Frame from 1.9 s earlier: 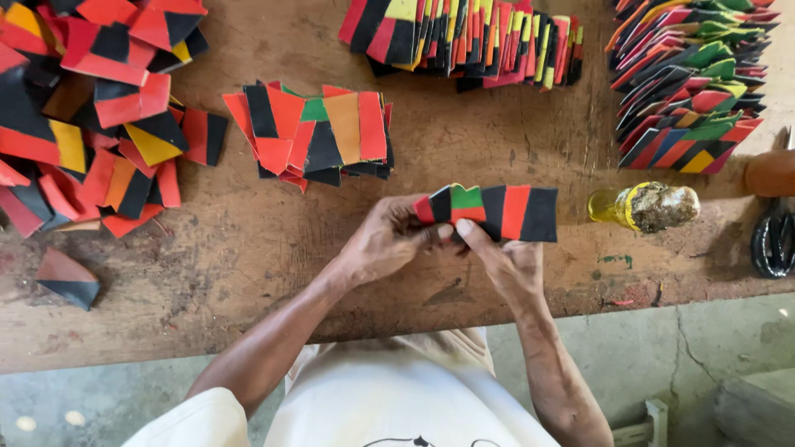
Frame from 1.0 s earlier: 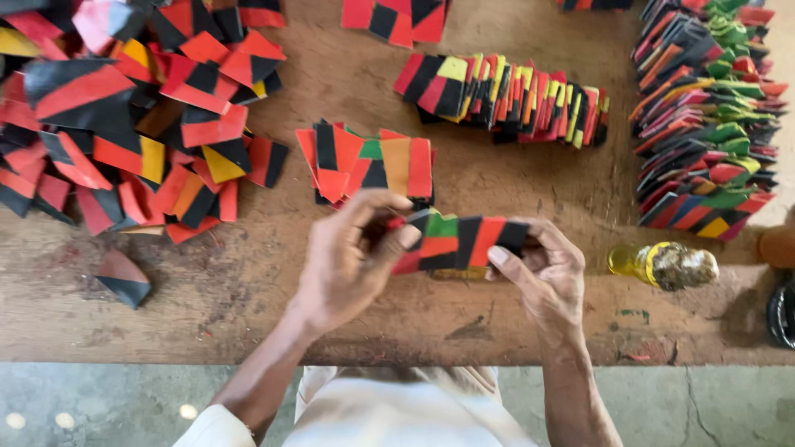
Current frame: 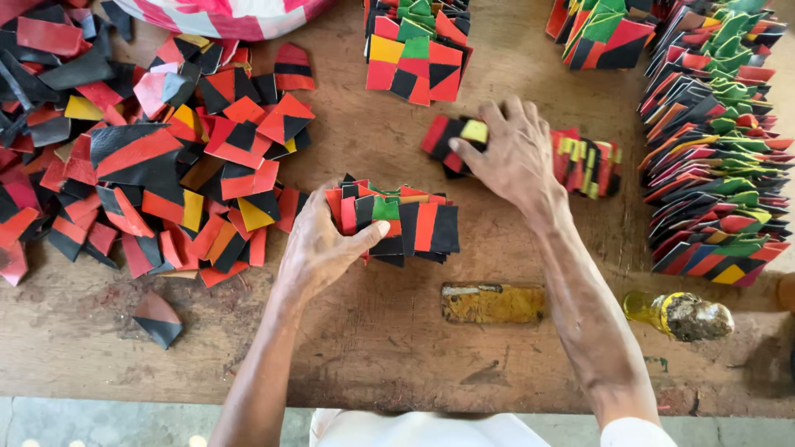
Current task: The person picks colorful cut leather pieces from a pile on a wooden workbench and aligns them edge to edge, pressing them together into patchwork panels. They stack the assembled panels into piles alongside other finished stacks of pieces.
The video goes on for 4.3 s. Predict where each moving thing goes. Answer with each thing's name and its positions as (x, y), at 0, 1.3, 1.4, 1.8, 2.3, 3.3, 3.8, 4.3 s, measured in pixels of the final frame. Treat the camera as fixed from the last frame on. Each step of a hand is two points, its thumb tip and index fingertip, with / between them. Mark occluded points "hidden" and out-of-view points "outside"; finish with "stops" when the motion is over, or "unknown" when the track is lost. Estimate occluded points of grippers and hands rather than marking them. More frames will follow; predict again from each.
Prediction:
red and black striped patchwork panel with green patch: (407, 226) (419, 124) (413, 122) (408, 114) stops
stack of patchwork leather panels: (391, 214) (418, 91) (412, 85) (408, 82) (402, 77) stops
row of red, yellow and black leather pieces: (522, 154) (543, 168) (543, 168) (543, 168) (543, 168) (492, 225) (498, 231) (498, 222)
left hand: (382, 230)/(354, 197) (413, 131)/(367, 34) (424, 112)/(355, 3) (427, 103)/(335, 11) (403, 93)/(329, 27) (457, 251)/(458, 200) (421, 258)/(429, 213) (424, 260)/(439, 205)
right hand: (454, 147)/(480, 118) (441, 141)/(469, 52) (435, 129)/(460, 40) (427, 123)/(467, 23) (531, 115)/(565, 66) (513, 201)/(529, 171) (467, 248)/(469, 212) (459, 255)/(467, 207)

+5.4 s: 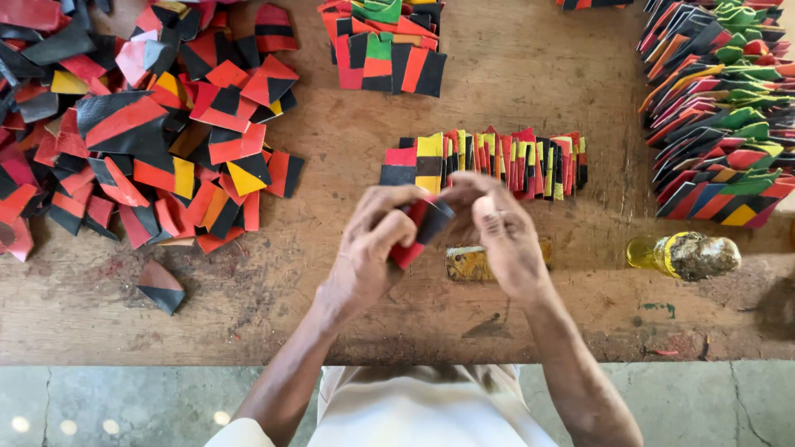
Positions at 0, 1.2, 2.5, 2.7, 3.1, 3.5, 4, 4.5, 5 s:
green, black and crimson leather piece: (420, 230) (427, 251) (493, 272) (487, 271) (472, 263) (478, 269) stops
small red and black leather piece: hidden (499, 240) (432, 245) (412, 259) (405, 251) stops
left hand: (419, 240)/(398, 236) (433, 256)/(428, 234) (419, 262)/(423, 247) (409, 270)/(399, 255) (463, 301)/(465, 262) (473, 298)/(481, 262) (475, 300)/(485, 264) stops
right hand: (476, 209)/(453, 182) (505, 262)/(507, 237) (507, 278)/(515, 256) (496, 273)/(500, 248) (542, 256)/(542, 235) (544, 268)/(541, 244) (544, 269)/(537, 248) stops

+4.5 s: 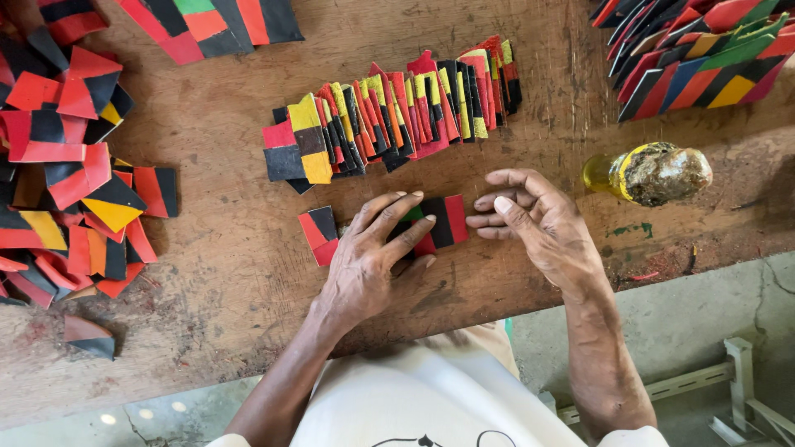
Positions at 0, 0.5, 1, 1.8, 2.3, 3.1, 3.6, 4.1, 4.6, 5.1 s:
small red and black leather piece: (320, 235) (320, 235) (320, 235) (324, 229) (326, 235) (336, 222) (337, 226) (376, 237) stops
left hand: (428, 260)/(431, 220) (433, 259)/(435, 217) (435, 256)/(435, 213) (353, 259)/(357, 228) (340, 268)/(359, 224) (357, 258)/(352, 214) (357, 253)/(349, 209) (390, 267)/(367, 190) (395, 266)/(369, 188) (398, 265)/(372, 188)
right hand: (500, 201)/(491, 178) (498, 203)/(487, 180) (493, 201)/(490, 177) (436, 242)/(414, 218) (422, 245)/(414, 218) (422, 248)/(404, 211) (424, 253)/(409, 209) stops

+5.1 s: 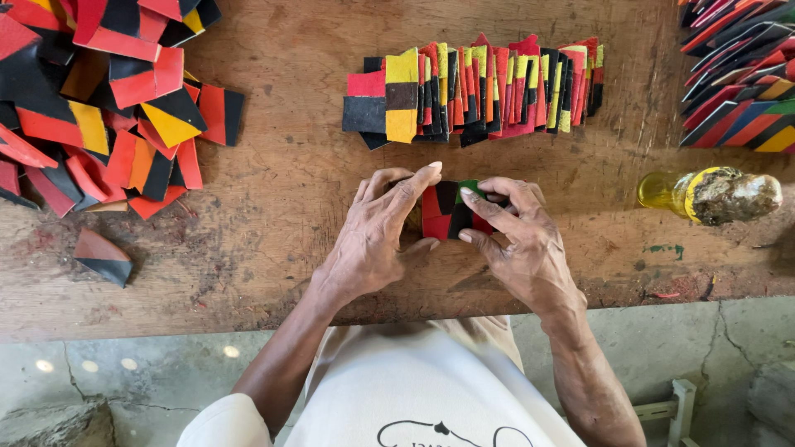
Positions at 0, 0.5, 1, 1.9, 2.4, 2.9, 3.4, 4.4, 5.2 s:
green, black and crimson leather piece: (481, 211) (480, 210) (483, 208) (497, 214) (497, 213) (497, 213) (494, 211) (480, 215) (485, 197)
left hand: (433, 246)/(434, 162) (431, 244)/(442, 197) (441, 221)/(438, 177) (467, 193)/(465, 164) (465, 192)/(472, 163) (467, 193)/(470, 167) (465, 182)/(467, 173) (454, 201)/(455, 185) (438, 185)/(445, 176)
right hand: (463, 239)/(462, 193) (464, 239)/(462, 194) (467, 216)/(484, 175) (482, 193)/(486, 177) (485, 192)/(488, 178) (485, 192)/(490, 180) (482, 186)/(487, 175) (469, 200)/(473, 186) (472, 237)/(473, 219)

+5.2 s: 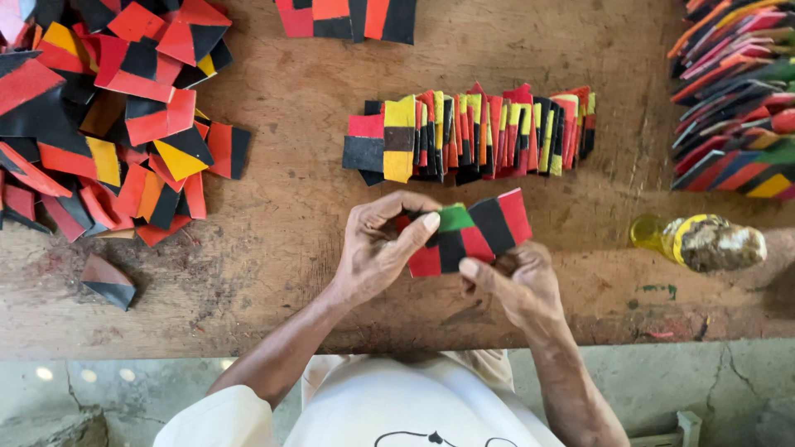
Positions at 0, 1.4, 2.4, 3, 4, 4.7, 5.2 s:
green, black and crimson leather piece: (482, 231) (514, 213) (515, 205) (520, 211) (518, 223) (362, 12) (359, 12)
small red and black leather piece: (422, 246) (447, 211) (445, 206) (449, 214) (447, 220) (299, 8) (298, 15)
left hand: (436, 219)/(443, 210) (451, 223)/(458, 201) (461, 227)/(462, 200) (461, 220)/(472, 207) (457, 234)/(466, 208) (365, 111)/(358, 88) (404, 126)/(392, 77)
right hand: (469, 268)/(470, 250) (484, 237)/(490, 216) (480, 225)/(483, 208) (487, 223)/(493, 207) (507, 217)/(516, 197) outside (447, 21)/outside

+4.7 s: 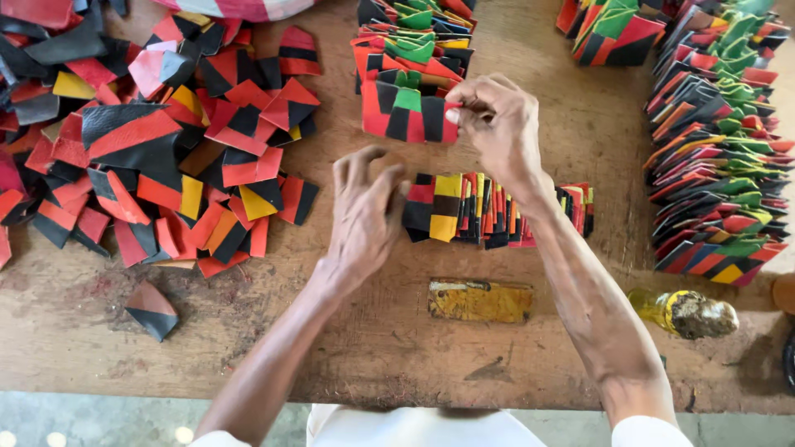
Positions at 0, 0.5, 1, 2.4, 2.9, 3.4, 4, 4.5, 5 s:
green, brown, yellow, red and black leather piece: (430, 206) (431, 208) (439, 210) (451, 276) (513, 278) (492, 303) stops
small orange-red and black leather piece: hidden hidden hidden (437, 309) (446, 313) (426, 322) (404, 303) stops
left hand: (405, 186)/(402, 168) (435, 202)/(431, 163) (438, 233)/(446, 179) (413, 311)/(412, 309) (456, 313)/(462, 303) (456, 314)/(458, 289) (478, 333)/(488, 297) stops
right hand: (454, 109)/(453, 96) (480, 130)/(485, 114) (474, 220)/(474, 179) (462, 245)/(463, 215) (518, 292)/(525, 264) (545, 293)/(549, 265) (536, 307)/(534, 281) stops

